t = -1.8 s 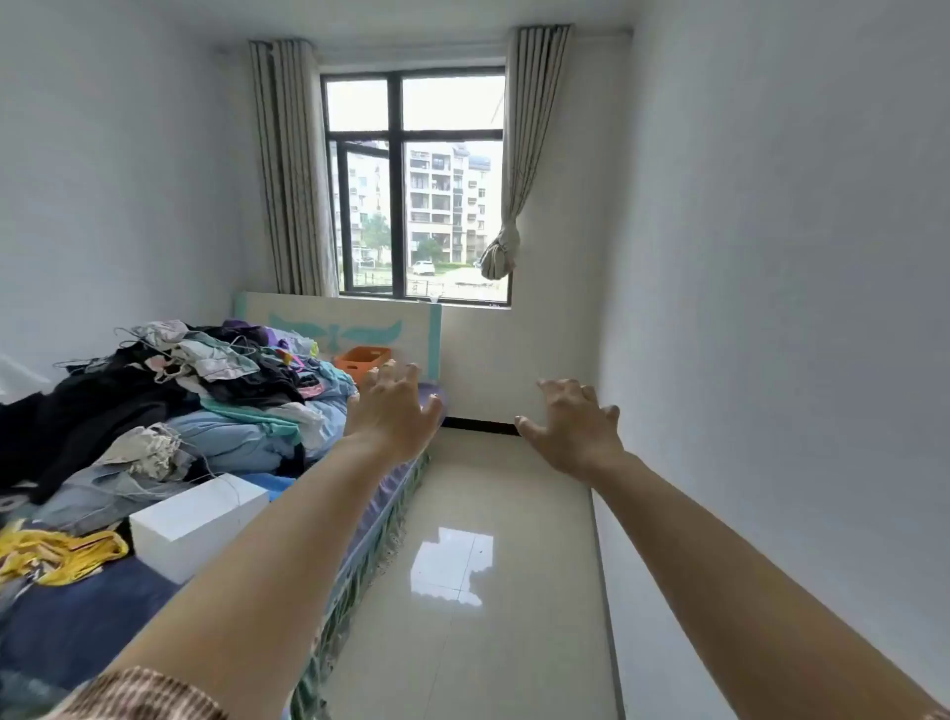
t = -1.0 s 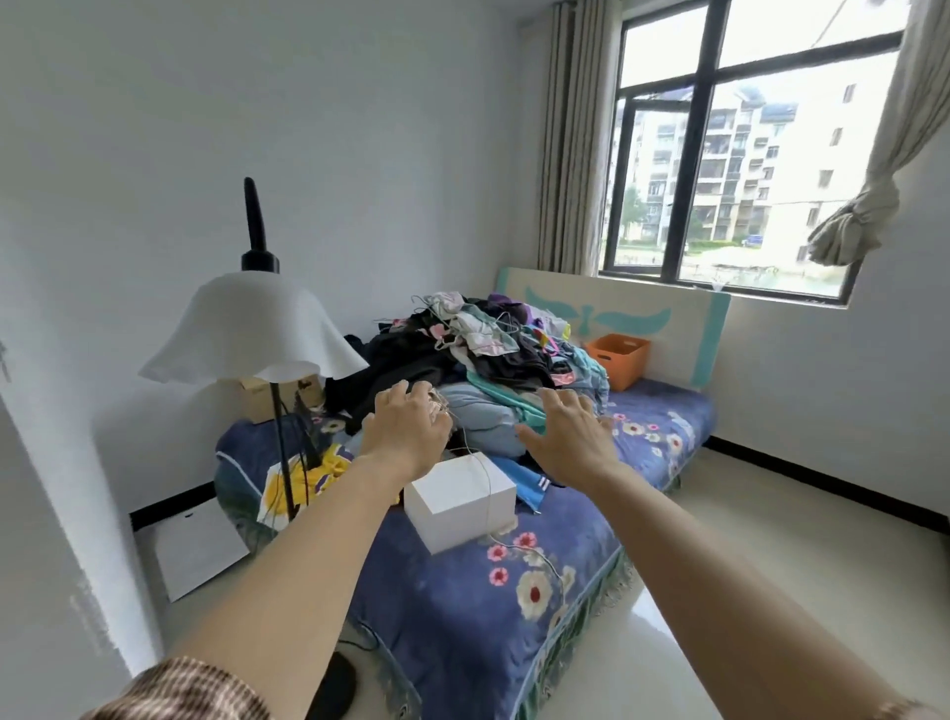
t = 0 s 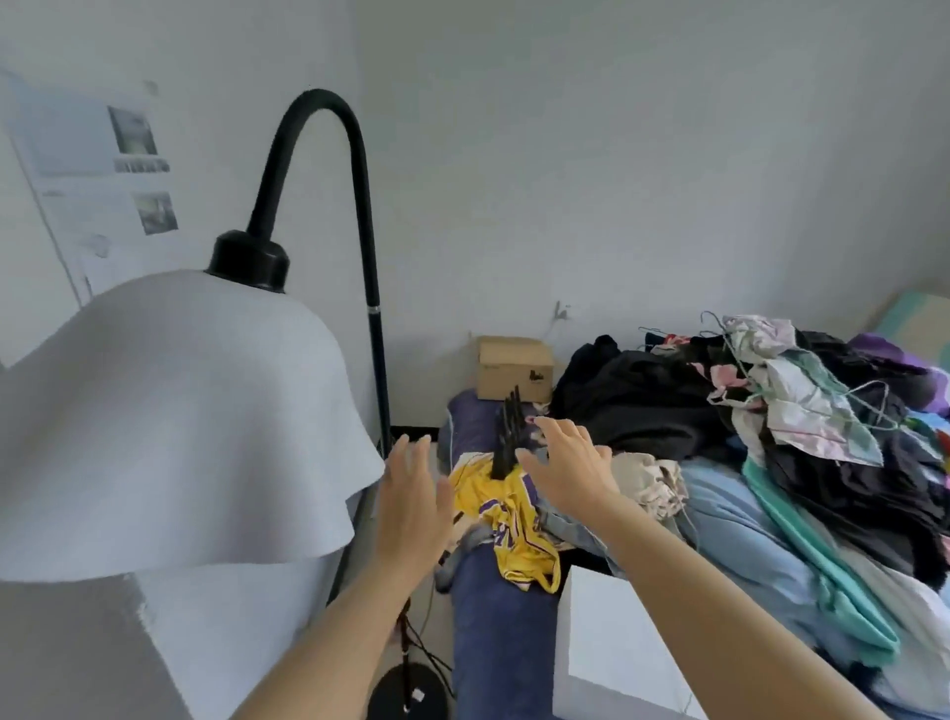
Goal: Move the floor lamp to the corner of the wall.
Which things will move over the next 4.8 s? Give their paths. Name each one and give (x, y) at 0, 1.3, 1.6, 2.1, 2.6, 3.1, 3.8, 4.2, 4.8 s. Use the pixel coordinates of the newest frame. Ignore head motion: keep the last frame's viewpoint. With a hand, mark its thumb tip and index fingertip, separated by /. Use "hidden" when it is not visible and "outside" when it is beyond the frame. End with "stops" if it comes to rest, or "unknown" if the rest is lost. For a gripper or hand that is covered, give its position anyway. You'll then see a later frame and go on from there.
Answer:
black floor lamp with white shade: (384, 423) (369, 417) (356, 462) outside hidden hidden hidden hidden hidden
black power cord with switch and plug: (423, 646) (408, 574) (396, 692) outside hidden hidden hidden hidden hidden
left hand: (438, 474)/(425, 438) (375, 455)/(382, 470) (361, 507)/(371, 527) outside unknown
right hand: (520, 443)/(536, 412) (353, 361)/(353, 370) (332, 384)/(336, 404) (289, 689)/(294, 718) unknown

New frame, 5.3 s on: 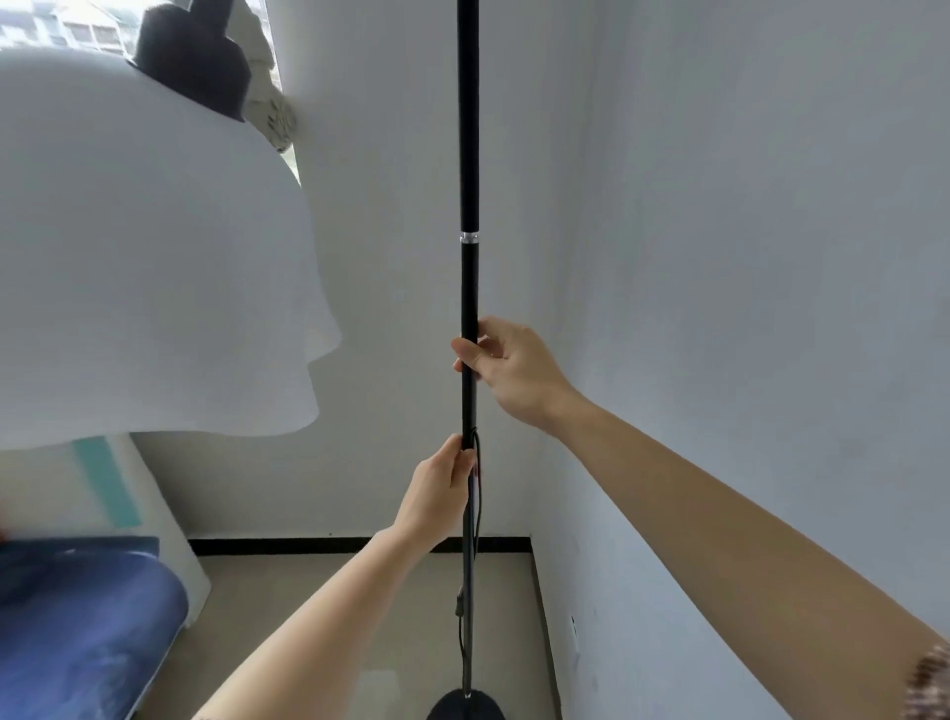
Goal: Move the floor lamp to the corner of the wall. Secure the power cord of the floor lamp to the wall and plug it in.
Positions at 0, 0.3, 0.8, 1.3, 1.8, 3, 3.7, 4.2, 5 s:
black floor lamp with white shade: (469, 404) (486, 341) (495, 309) (500, 294) (493, 287) (484, 302) stops
black power cord with switch and plug: (460, 604) (480, 466) (491, 385) (490, 361) (489, 362) (490, 378) (523, 392) (554, 374) (536, 390)
left hand: (464, 451)/(472, 470) (481, 379)/(492, 389) (491, 338)/(498, 346) (497, 322)/(503, 329) (492, 314)/(496, 326) (476, 325)/(487, 326) (516, 363)/(525, 372) (517, 337)/(530, 339) (533, 379)/(537, 394)
right hand: (453, 338)/(456, 348) (479, 289)/(480, 298) (488, 264)/(490, 271) (494, 252)/(494, 260) (486, 251)/(486, 256) (494, 339)/(494, 342) (539, 312)/(533, 315) (547, 392)/(537, 401) (534, 392)/(523, 397)

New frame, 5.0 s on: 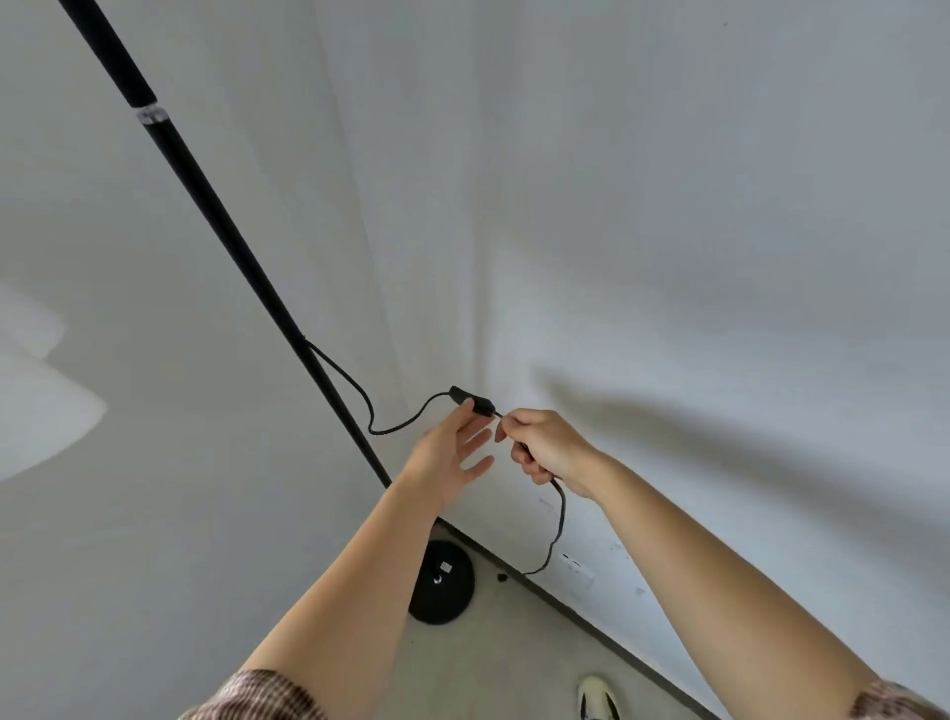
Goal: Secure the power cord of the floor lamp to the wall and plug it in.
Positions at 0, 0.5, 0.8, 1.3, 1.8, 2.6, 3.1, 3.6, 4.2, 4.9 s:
black power cord with switch and plug: (497, 414) (518, 485) (538, 508) (538, 508) (527, 510) (530, 499) (535, 501) (539, 506) (558, 522) (569, 529)
left hand: (476, 402)/(491, 416) (461, 447)/(467, 456) (524, 492)/(529, 496) (536, 504)/(542, 512) (520, 498)/(523, 505) (534, 493)/(538, 503) (529, 489)/(535, 499) (530, 489)/(533, 502) (599, 553)/(597, 561) (606, 545)/(607, 549)
right hand: (504, 421)/(496, 441) (583, 529)/(577, 549) (575, 532)/(569, 545) (557, 525)/(552, 533) (567, 533)/(563, 545) (576, 524)/(569, 519) (585, 550)/(574, 538) (610, 575)/(607, 589) (616, 573)/(628, 598) (639, 570)/(631, 573)

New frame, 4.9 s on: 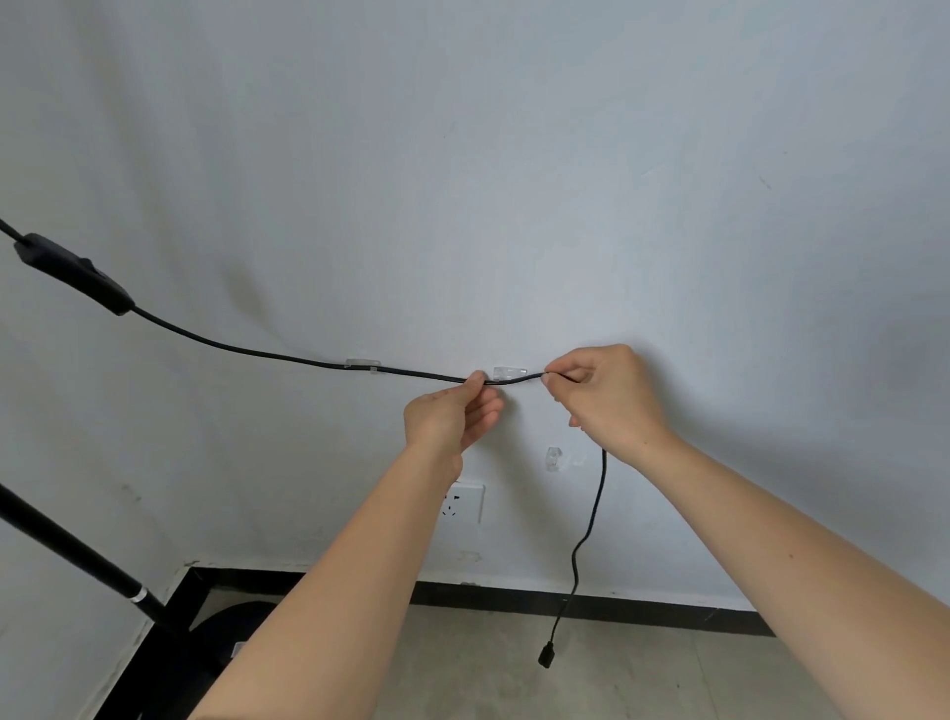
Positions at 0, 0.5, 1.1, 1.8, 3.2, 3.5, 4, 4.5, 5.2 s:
black power cord with switch and plug: (416, 374) (413, 371) (426, 370) (462, 370) (497, 366) (498, 367) (498, 365) (498, 358) (516, 350)
left hand: (486, 377)/(489, 384) (496, 374)/(501, 381) (493, 368)/(498, 378) (492, 365)/(497, 378) (554, 458)/(555, 467) (559, 456)/(557, 466) (556, 458)/(556, 461) (521, 579)/(526, 585) (544, 635)/(539, 630)
right hand: (550, 374)/(542, 380) (552, 360)/(542, 359) (561, 396)/(584, 442) (589, 501)/(588, 524) (575, 496)/(578, 513) (578, 494)/(581, 511) (560, 489)/(554, 509) (548, 495)/(542, 510) (550, 518)/(554, 514)

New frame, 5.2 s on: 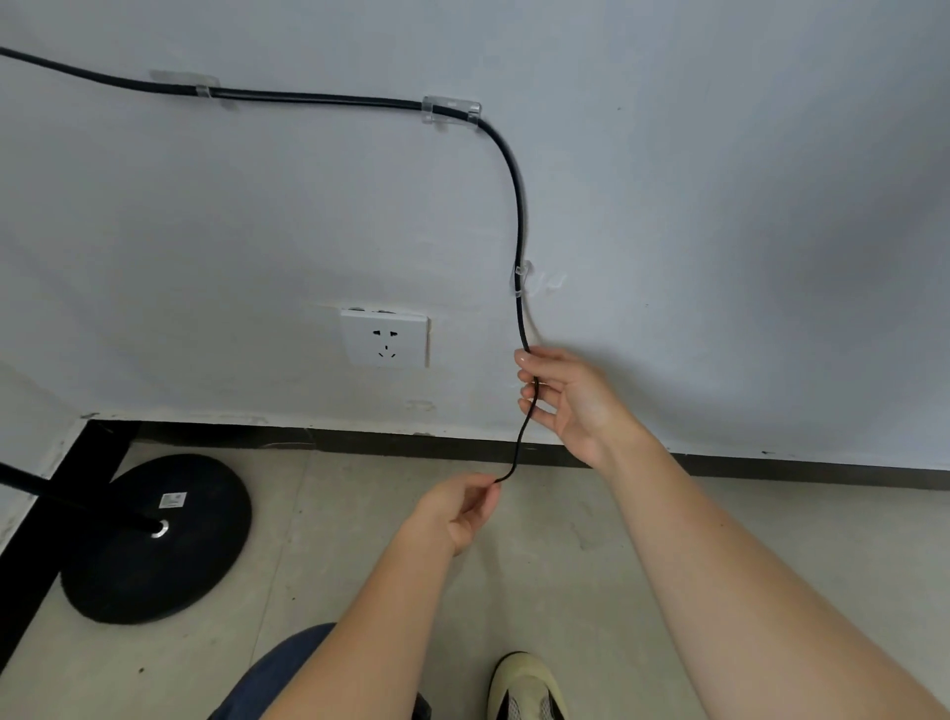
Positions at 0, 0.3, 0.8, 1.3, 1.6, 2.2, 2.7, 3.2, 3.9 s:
black power cord with switch and plug: (475, 119) (494, 115) (528, 290) (547, 303) (533, 297) (552, 300) (558, 298) stops
left hand: (500, 486)/(494, 482) (449, 455)/(437, 449) (423, 421)/(420, 421) (398, 415)/(395, 417) (391, 409)/(386, 406) (407, 413)/(400, 409) (412, 415)/(406, 413) (404, 401)/(408, 407) (403, 399)/(426, 413)
right hand: (511, 358)/(517, 355) (468, 407)/(479, 409) (465, 398)/(463, 407) (464, 410)/(468, 416) (428, 411)/(429, 414) (437, 398)/(439, 405) (440, 396)/(439, 402) (447, 403)/(444, 411) (451, 403)/(448, 418)

